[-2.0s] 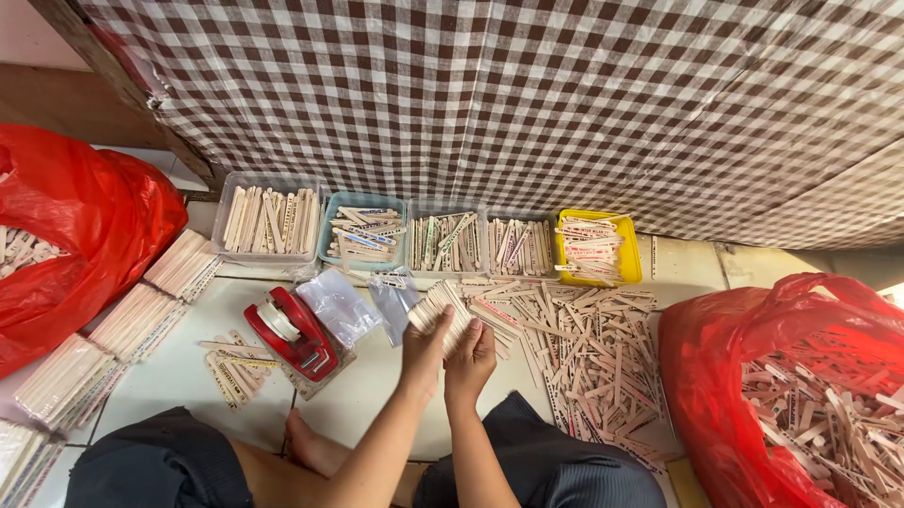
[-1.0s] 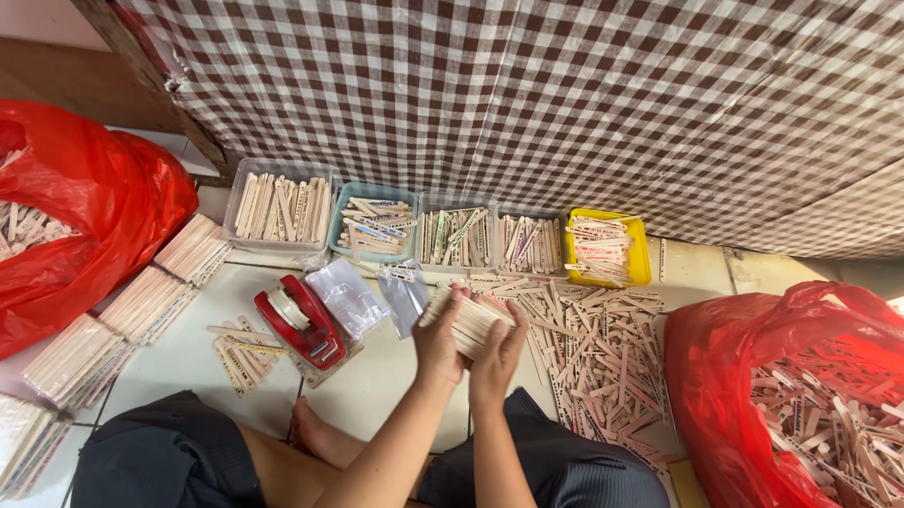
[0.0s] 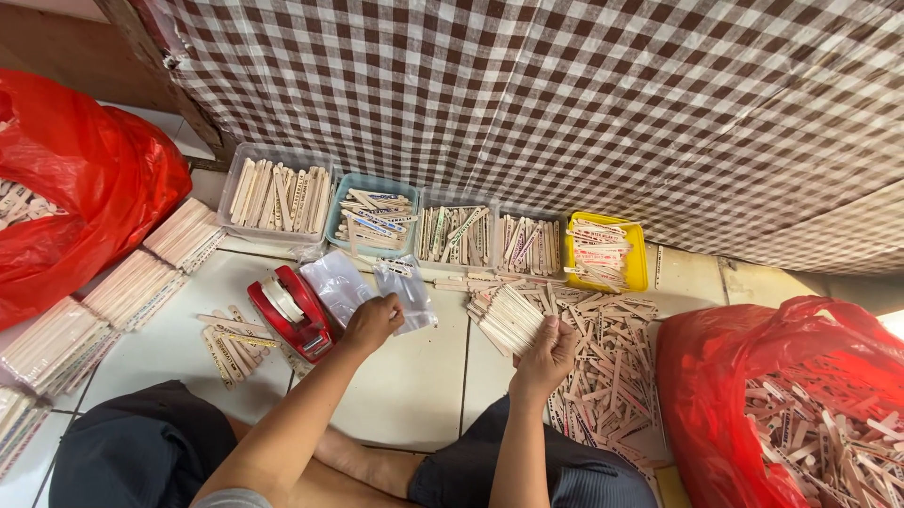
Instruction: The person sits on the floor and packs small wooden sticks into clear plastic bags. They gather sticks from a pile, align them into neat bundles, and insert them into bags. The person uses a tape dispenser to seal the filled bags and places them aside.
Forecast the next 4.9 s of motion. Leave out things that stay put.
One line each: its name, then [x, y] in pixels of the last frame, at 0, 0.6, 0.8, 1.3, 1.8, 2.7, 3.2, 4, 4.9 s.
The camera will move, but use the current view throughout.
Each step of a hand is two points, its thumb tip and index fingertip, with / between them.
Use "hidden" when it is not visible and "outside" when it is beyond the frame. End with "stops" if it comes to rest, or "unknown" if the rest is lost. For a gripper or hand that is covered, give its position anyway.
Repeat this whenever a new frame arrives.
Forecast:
bundle of wooden sticks: [513, 322] [454, 314] [440, 307] [428, 289] [422, 289] [415, 302] [410, 296] [486, 334] [502, 344]
small clear plastic bag: [407, 296] [388, 282] [382, 275] [215, 141] [348, 342] [382, 392] [375, 382] [398, 352] [429, 368]
left hand: [404, 314]/[395, 313] [410, 318]/[399, 313] [410, 313]/[406, 306] [281, 188]/[284, 198] [408, 344]/[411, 338] [434, 385]/[432, 367] [429, 343]/[422, 345] [411, 312]/[427, 307] [419, 308]/[433, 306]
right hand: [557, 323]/[545, 326] [451, 305]/[445, 304] [448, 295]/[437, 298] [439, 292]/[434, 285] [454, 275]/[443, 288] [448, 281]/[439, 291] [445, 275]/[436, 285] [529, 346]/[524, 347] [547, 366]/[548, 363]

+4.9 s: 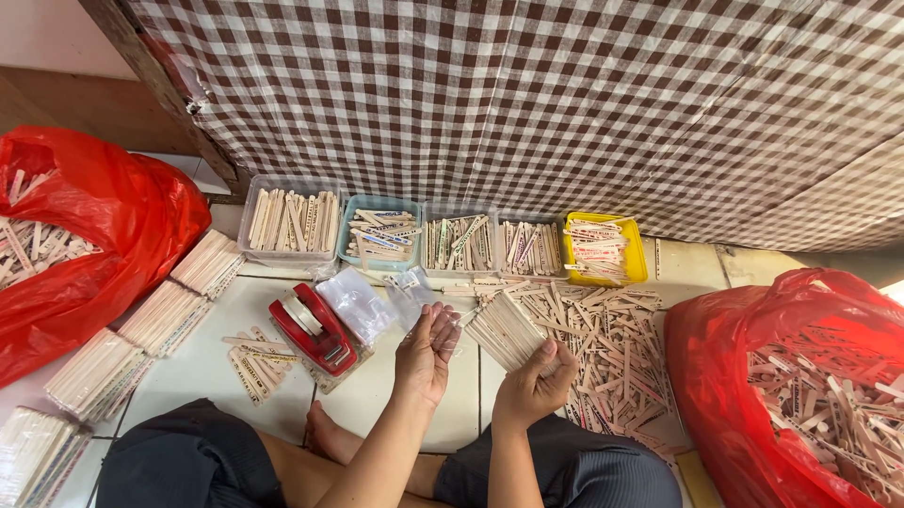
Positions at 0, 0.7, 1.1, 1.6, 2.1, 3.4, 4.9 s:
bundle of wooden sticks: [507, 332] [481, 339] [492, 334] [484, 334] [480, 336] [478, 346] [460, 344]
small clear plastic bag: [435, 325] [425, 317] [429, 314] [402, 310] [393, 315] [424, 320] [399, 311]
left hand: [427, 306]/[441, 305] [419, 310]/[421, 291] [437, 333]/[435, 301] [434, 316]/[440, 311] [429, 311]/[445, 296] [428, 315]/[448, 319] [441, 331]/[441, 321]
right hand: [551, 348]/[551, 346] [526, 347]/[516, 351] [538, 344]/[529, 345] [526, 339]/[521, 340] [524, 336]/[513, 344] [519, 345]/[519, 340] [498, 337]/[491, 337]

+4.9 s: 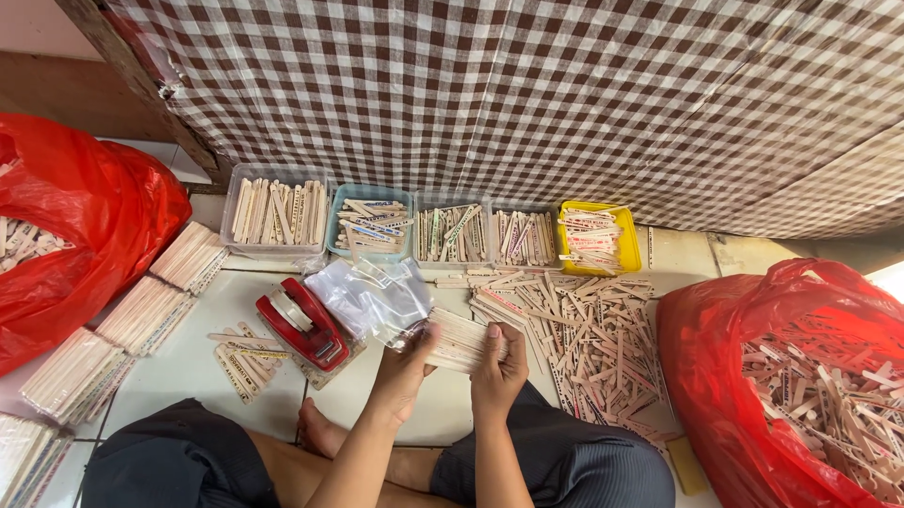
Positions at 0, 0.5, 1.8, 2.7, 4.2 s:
bundle of wooden sticks: [456, 340] [452, 337] [438, 334] [411, 338] [386, 339]
small clear plastic bag: [394, 308] [397, 312] [407, 313] [411, 338] [386, 339]
left hand: [437, 328]/[437, 317] [438, 337]/[445, 324] [441, 349]/[416, 302] [394, 323]/[398, 324] [405, 335]/[395, 340]
right hand: [496, 332]/[488, 333] [490, 329]/[480, 331] [476, 336]/[462, 342] [433, 375]/[437, 333] [423, 337]/[410, 335]

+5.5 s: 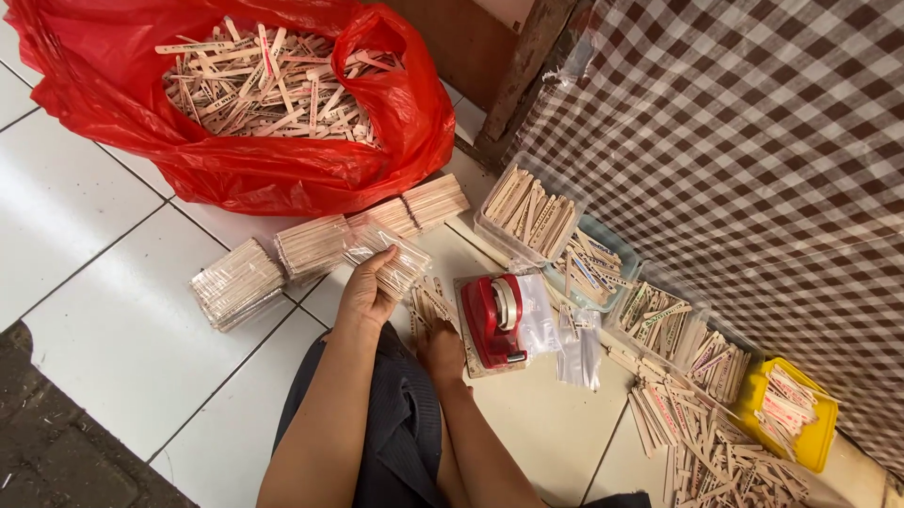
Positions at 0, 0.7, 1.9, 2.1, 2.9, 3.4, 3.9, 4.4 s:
bundle of wooden sticks: [390, 260] [482, 279] [625, 374] [618, 372] [594, 362] [590, 367] [612, 387] [603, 416]
small clear plastic bag: [390, 260] [482, 279] [625, 374] [618, 372] [596, 367] [593, 372] [614, 391] [603, 420]
few printed wooden sticks: [428, 309] [567, 377] [649, 450] [670, 454] [652, 453] [642, 446] [657, 439] hidden
left hand: [394, 247]/[393, 245] [482, 284]/[484, 275] [627, 384]/[627, 365] [618, 380]/[615, 367] [613, 372]/[608, 360] [609, 373]/[602, 365] [633, 407]/[627, 389] [624, 438]/[617, 419]
right hand: [423, 334]/[431, 333] [557, 380]/[558, 376] [634, 452]/[634, 431] [629, 446]/[641, 456] [647, 451]/[643, 421] [645, 474]/[637, 438] [659, 460]/[657, 427] [719, 458]/[701, 425]

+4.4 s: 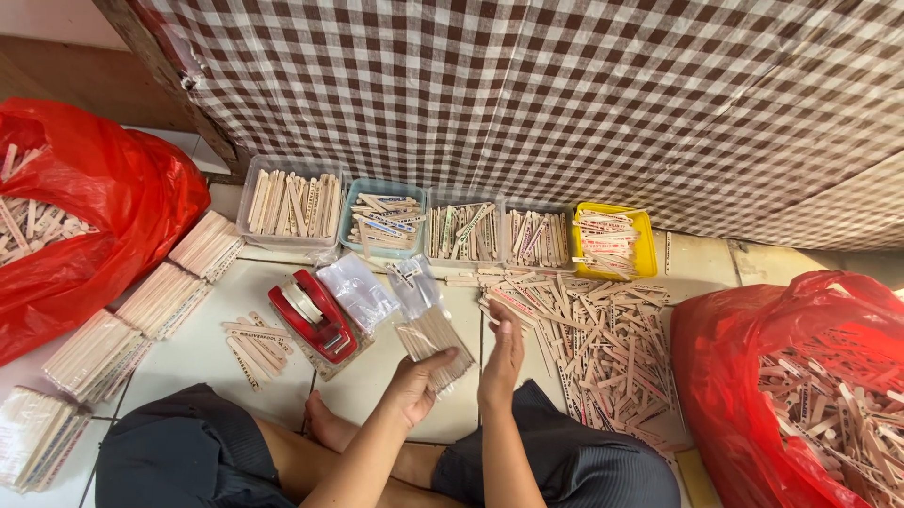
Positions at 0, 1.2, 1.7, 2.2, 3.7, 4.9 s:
bundle of wooden sticks: [434, 346] [390, 335] [389, 335] [389, 338] [393, 343] [385, 325]
small clear plastic bag: [435, 349] [391, 336] [390, 336] [390, 340] [394, 344] [387, 328]
single wooden stick: hidden [491, 305] [454, 328] [465, 327] [472, 323] [439, 334]
left hand: [455, 353]/[451, 340] [408, 335]/[404, 337] [407, 333]/[403, 335] [408, 338]/[404, 339] [413, 340]/[407, 342] [404, 322]/[397, 322]
right hand: [506, 325]/[491, 305] [502, 310]/[502, 301] [459, 340]/[460, 327] [473, 340]/[469, 330] [476, 341]/[477, 332] [453, 322]/[436, 343]

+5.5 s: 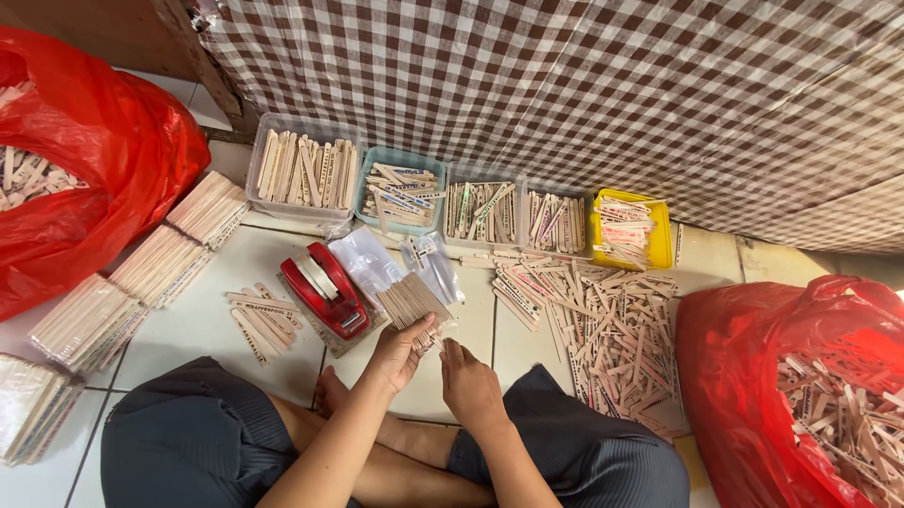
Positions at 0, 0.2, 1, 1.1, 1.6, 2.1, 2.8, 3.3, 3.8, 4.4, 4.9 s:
bundle of wooden sticks: [414, 306] [412, 302] [412, 301] [413, 300] [414, 306] [414, 311] [410, 312] [416, 314] [435, 323] stops
small clear plastic bag: [417, 309] [415, 306] [415, 305] [415, 305] [417, 310] [417, 316] [413, 317] [419, 318] [436, 328] [436, 335] [433, 327]
single wooden stick: [442, 340] [440, 337] [440, 335] [439, 336] [434, 344] [446, 341] [448, 355] [432, 357] hidden hidden hidden
left hand: [433, 318]/[429, 309] [433, 318]/[427, 306] [434, 318]/[425, 303] [433, 318]/[426, 304] [438, 328]/[433, 319] [439, 329]/[434, 322] [442, 341]/[437, 333] [417, 311]/[415, 303] [439, 331]/[440, 324] [440, 326]/[443, 323] [438, 329]/[438, 333]
right hand: [444, 359]/[448, 348] [443, 356]/[447, 340] [443, 354]/[449, 335] [440, 356]/[447, 338] [442, 363]/[440, 348] [448, 359]/[453, 341] [464, 370]/[457, 376] [436, 366]/[423, 370] [438, 359]/[433, 377] [424, 390]/[448, 326] [425, 363]/[442, 335]

